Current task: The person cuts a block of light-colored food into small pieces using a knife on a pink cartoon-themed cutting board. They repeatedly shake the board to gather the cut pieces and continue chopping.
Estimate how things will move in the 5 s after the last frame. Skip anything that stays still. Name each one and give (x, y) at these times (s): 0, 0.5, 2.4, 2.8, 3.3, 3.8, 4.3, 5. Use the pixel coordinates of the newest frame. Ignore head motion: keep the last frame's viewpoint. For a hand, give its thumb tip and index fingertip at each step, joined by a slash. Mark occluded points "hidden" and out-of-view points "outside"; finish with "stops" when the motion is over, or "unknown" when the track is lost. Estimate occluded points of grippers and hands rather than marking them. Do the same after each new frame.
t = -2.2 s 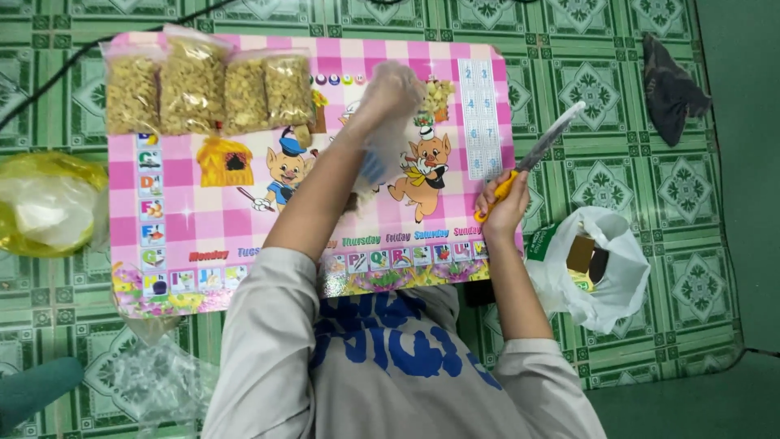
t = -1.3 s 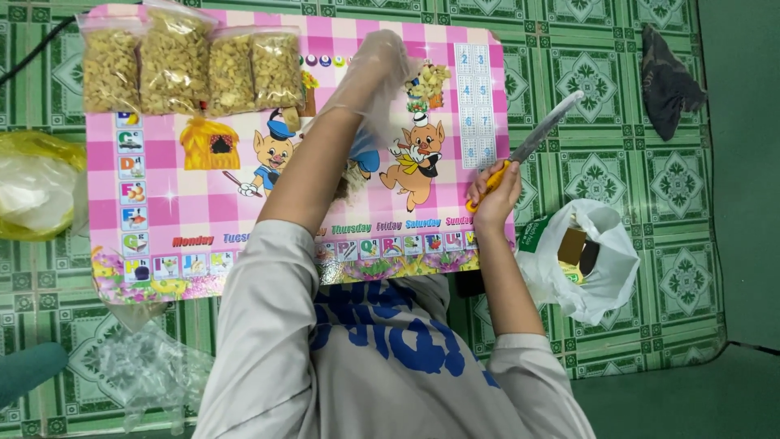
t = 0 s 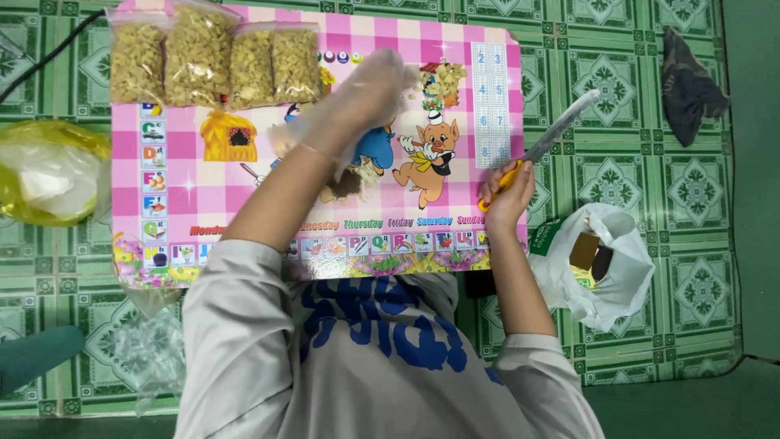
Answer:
knife with yellow handle: (539, 149) (539, 148) (523, 139) (488, 146) (494, 136) (477, 139) (476, 135) (368, 191)
block of light-colored food: (305, 110) (305, 110) hidden hidden hidden (301, 135) (306, 166) (326, 162)
left hand: (399, 87)/(414, 83) (419, 63)/(423, 68) (381, 75)/(386, 48) (284, 139)/(282, 87) (252, 115)/(235, 137) (317, 143)/(301, 143) (303, 177)/(295, 149) (314, 188)/(300, 167)
right hand: (529, 165)/(508, 171) (530, 165)/(508, 172) (502, 167)/(514, 159) (479, 170)/(492, 158) (492, 168)/(499, 161) (478, 171)/(484, 168) (475, 165)/(472, 165) (376, 217)/(384, 219)

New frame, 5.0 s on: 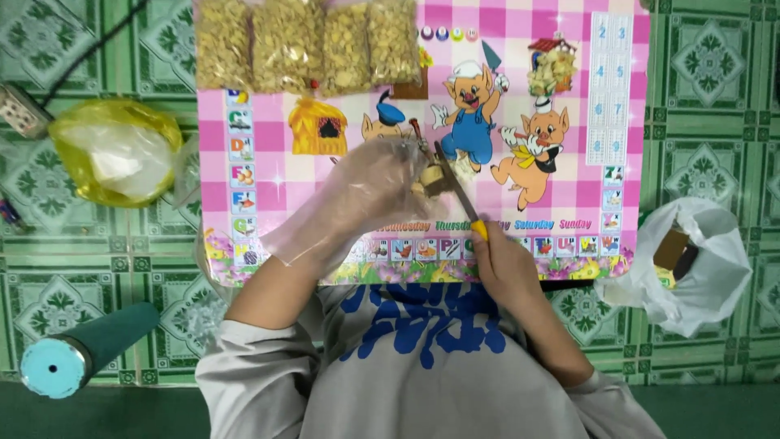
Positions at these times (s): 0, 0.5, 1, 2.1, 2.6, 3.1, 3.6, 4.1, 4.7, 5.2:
knife with yellow handle: (463, 200) (456, 199) (454, 199) (457, 199) (456, 197) (463, 215) (473, 219) (491, 212) (560, 172) (551, 173)
left hand: (421, 210)/(405, 184) (431, 184)/(425, 162) (433, 177)/(413, 176) (430, 132)/(421, 100) (428, 134)/(417, 99) (452, 209)/(436, 184) (456, 199)/(443, 183) (448, 196)/(439, 167) (443, 159)/(442, 152) (412, 147)/(393, 154)
right hand: (474, 234)/(476, 229) (470, 233)/(474, 225) (466, 235)/(478, 233) (473, 226)/(489, 222) (470, 226)/(482, 211) (469, 234)/(481, 217) (485, 244)/(493, 232) (523, 241)/(512, 241) (561, 203)/(546, 211) (555, 203)/(543, 212)

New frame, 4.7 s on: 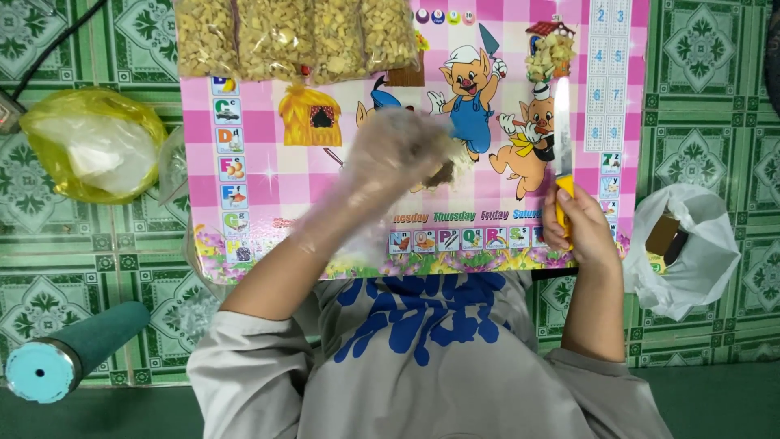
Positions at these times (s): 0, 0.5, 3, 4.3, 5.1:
knife with yellow handle: (563, 156) (555, 157) (551, 158) (466, 201) (464, 195)
left hand: (450, 145)/(448, 137) (416, 132)/(397, 140) (427, 158)/(389, 167) (432, 152)/(425, 145) (406, 125)/(405, 131)
right hand: (564, 188)/(548, 196) (558, 188)/(545, 197) (557, 189)/(540, 200) (478, 227)/(489, 233) (486, 227)/(488, 226)

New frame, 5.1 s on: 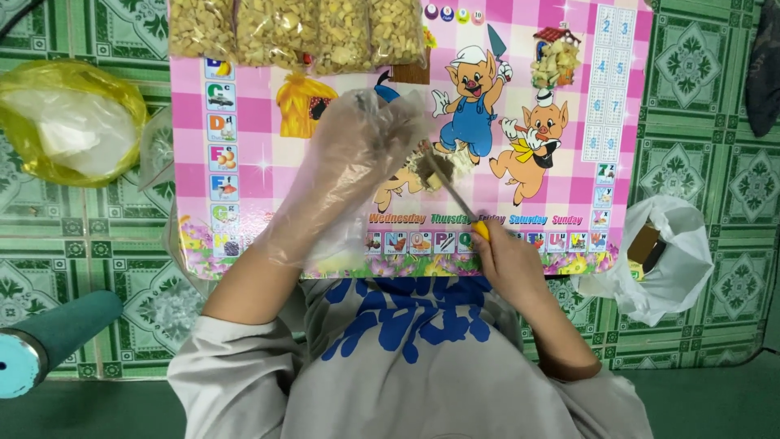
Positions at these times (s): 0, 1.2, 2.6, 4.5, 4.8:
left hand: (415, 127)/(413, 134) (435, 137)/(442, 107) (446, 177)/(462, 144) (433, 152)/(430, 139) (436, 152)/(438, 123)
right hand: (479, 233)/(480, 231) (473, 231)/(489, 217) (492, 247)/(484, 212) (476, 254)/(461, 208) (480, 252)/(468, 210)

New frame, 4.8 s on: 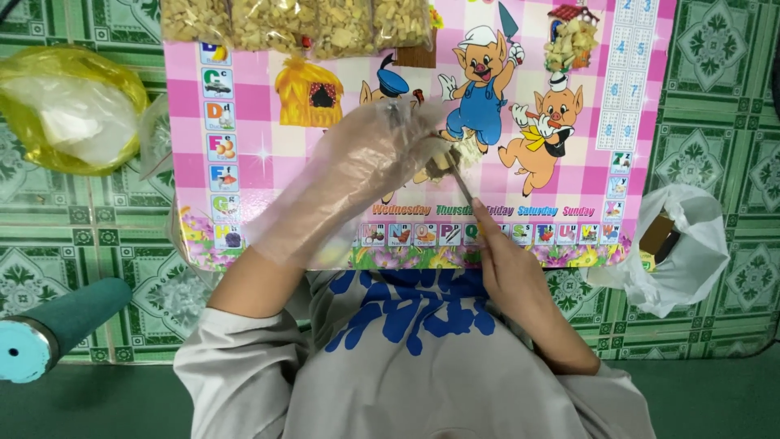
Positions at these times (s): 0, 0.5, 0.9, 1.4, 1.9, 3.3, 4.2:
left hand: (439, 141)/(441, 109) (384, 138)/(406, 130) (385, 146)/(396, 132) (415, 131)/(399, 148) (409, 104)/(440, 86) (446, 167)/(451, 160) (463, 170)/(486, 141)
right hand: (486, 245)/(474, 201) (489, 246)/(474, 201) (485, 238)/(467, 193) (481, 236)/(465, 191) (486, 233)/(469, 192) (490, 225)/(468, 185) (494, 230)/(471, 189)

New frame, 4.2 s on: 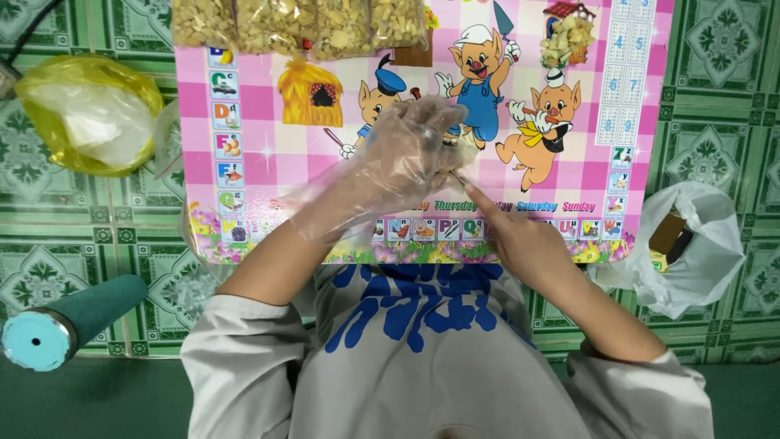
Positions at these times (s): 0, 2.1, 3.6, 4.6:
left hand: (458, 160)/(479, 131) (407, 130)/(431, 146) (444, 154)/(463, 114) (455, 159)/(456, 122)
right hand: (494, 222)/(470, 182) (508, 227)/(487, 186) (492, 230)/(477, 191) (492, 232)/(476, 188)

